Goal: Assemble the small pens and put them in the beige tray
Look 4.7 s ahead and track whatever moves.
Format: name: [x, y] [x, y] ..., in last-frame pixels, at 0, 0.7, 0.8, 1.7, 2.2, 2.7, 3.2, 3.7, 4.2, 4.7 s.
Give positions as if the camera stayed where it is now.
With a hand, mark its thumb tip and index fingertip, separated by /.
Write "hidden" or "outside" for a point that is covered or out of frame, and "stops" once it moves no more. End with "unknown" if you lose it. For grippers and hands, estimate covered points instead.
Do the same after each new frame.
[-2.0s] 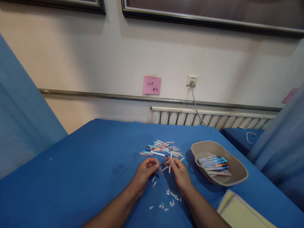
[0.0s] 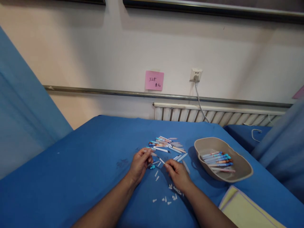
white pen refill: [162, 161] [162, 161] [162, 161] [163, 162] [167, 166] [172, 166] [171, 169] [165, 158] stops
translucent pink pen end piece: [153, 154] [152, 154] [152, 154] [157, 159] [159, 161] [162, 167] hidden hidden hidden hidden
left hand: [152, 150]/[153, 152] [151, 149]/[152, 153] [152, 150]/[152, 152] [163, 159]/[161, 161] [165, 160]/[164, 165] [169, 166]/[168, 166] [173, 172]/[173, 174] [165, 161]/[164, 163] stops
right hand: [166, 165]/[164, 170] [166, 165]/[164, 170] [166, 165]/[164, 170] [165, 162]/[164, 165] [176, 158]/[167, 158] [184, 153]/[173, 153] [178, 156]/[167, 156] [188, 147]/[186, 148] [183, 162]/[184, 151] [180, 167]/[177, 159]

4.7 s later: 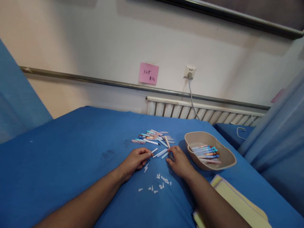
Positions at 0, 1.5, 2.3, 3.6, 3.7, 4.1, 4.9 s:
white pen refill: [154, 151] [146, 145] [145, 145] [152, 148] [151, 147] [136, 136] [137, 138]
pale pink pen barrel: hidden [174, 161] hidden [165, 150] [165, 152] [164, 156] [158, 153]
translucent pink pen end piece: hidden [140, 154] [139, 154] hidden hidden [131, 147] [133, 149]
left hand: [154, 152]/[153, 157] [146, 147]/[147, 148] [145, 147]/[147, 148] [152, 152]/[151, 155] [150, 150]/[150, 153] [136, 140]/[136, 141] [137, 141]/[138, 143]
right hand: [168, 159]/[166, 152] [175, 146]/[172, 149] [166, 157]/[163, 152] [167, 150]/[167, 150] [167, 151]/[168, 151] [169, 153]/[168, 156] [146, 157]/[143, 156]

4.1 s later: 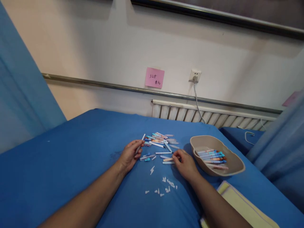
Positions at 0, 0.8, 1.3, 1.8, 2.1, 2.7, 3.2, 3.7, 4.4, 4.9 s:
white pen refill: [143, 138] [144, 140] [146, 142] [156, 150] [164, 156] [163, 159] [162, 162] [162, 163] hidden hidden
pale pink pen barrel: [170, 159] [164, 155] [161, 153] [172, 146] [179, 142] [172, 155] [170, 158] [170, 160] [162, 158] [163, 153]
translucent pink pen end piece: [138, 148] [140, 150] [141, 152] [150, 158] hidden hidden hidden hidden hidden hidden
left hand: [143, 142]/[143, 142] [144, 143]/[145, 145] [147, 145]/[147, 146] [156, 151]/[157, 154] [163, 159]/[162, 162] [163, 158]/[162, 162] [164, 159]/[161, 166] [164, 161]/[162, 166] [155, 149]/[155, 150] [158, 152]/[156, 146]
right hand: [175, 156]/[174, 158] [152, 159]/[150, 158] [163, 159]/[162, 152] [172, 153]/[170, 151] [177, 147]/[176, 151] [165, 158]/[166, 159] [163, 164]/[164, 161] [165, 163]/[168, 163] [166, 160]/[164, 160] [167, 156]/[166, 157]

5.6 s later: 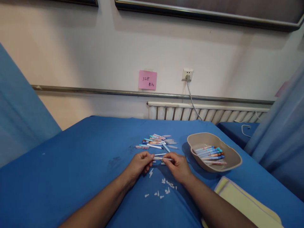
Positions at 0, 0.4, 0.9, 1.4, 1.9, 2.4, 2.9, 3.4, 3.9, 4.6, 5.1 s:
pale pink pen barrel: [161, 159] [159, 158] [160, 157] [161, 155] [162, 152] [162, 156] [162, 156] [161, 157] [195, 139] hidden hidden
left hand: [156, 155]/[152, 162] [152, 150]/[152, 161] [153, 151]/[152, 160] [154, 152]/[154, 151] [157, 157]/[154, 147] [155, 155]/[153, 157] [155, 157]/[154, 157] [156, 157]/[154, 157] [152, 152]/[152, 148] [143, 149]/[143, 148] [142, 149]/[142, 148]
right hand: [165, 160]/[162, 160] [164, 160]/[162, 160] [164, 159]/[162, 160] [164, 157]/[164, 158] [165, 155]/[165, 156] [167, 157]/[165, 158] [166, 158]/[164, 158] [163, 160]/[162, 159] [200, 142]/[197, 142] unknown

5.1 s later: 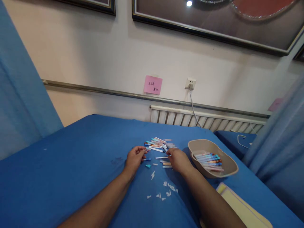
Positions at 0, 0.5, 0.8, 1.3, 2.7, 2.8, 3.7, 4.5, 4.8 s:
white pen refill with dark tip: [161, 158] [165, 155] [163, 154] [166, 152] [175, 154] [175, 155] stops
small translucent pen cap: [155, 164] [155, 164] [155, 164] [155, 164] [155, 164] [155, 164] [161, 161] [164, 160] [164, 161]
left hand: [146, 150]/[146, 149] [149, 151]/[148, 150] [150, 151]/[149, 150] [150, 152]/[151, 151] [158, 161]/[158, 165] [158, 160]/[160, 162] [163, 163]/[161, 160] [163, 160]/[160, 157] [164, 160]/[161, 158]

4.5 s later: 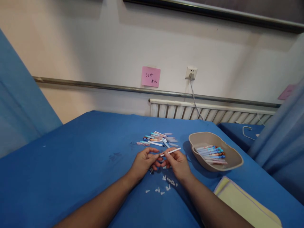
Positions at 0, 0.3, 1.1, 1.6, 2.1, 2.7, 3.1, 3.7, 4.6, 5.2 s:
white pen refill with dark tip: [171, 151] [172, 151] [182, 145] [183, 143] [179, 144] [179, 144] [180, 144] [179, 144] [174, 147] [168, 153]
grey-blue pen barrel: [170, 167] [170, 167] [170, 167] [170, 167] [170, 165] [168, 163] [163, 162] [154, 159] [162, 157] [160, 168]
left hand: [160, 155]/[158, 152] [161, 155]/[159, 153] [145, 144]/[145, 144] [169, 173]/[171, 168] [167, 170]/[168, 168] [163, 166]/[167, 165] [161, 159]/[164, 159] [157, 148]/[155, 151] [165, 159]/[166, 160] [166, 160]/[168, 165]
right hand: [166, 153]/[165, 154] [166, 153]/[166, 154] [177, 144]/[176, 145] [177, 142]/[177, 144] [175, 143]/[175, 145] [175, 143]/[175, 145] [176, 142]/[175, 145] [177, 143]/[175, 145] [168, 149]/[168, 152] [172, 147]/[169, 148]

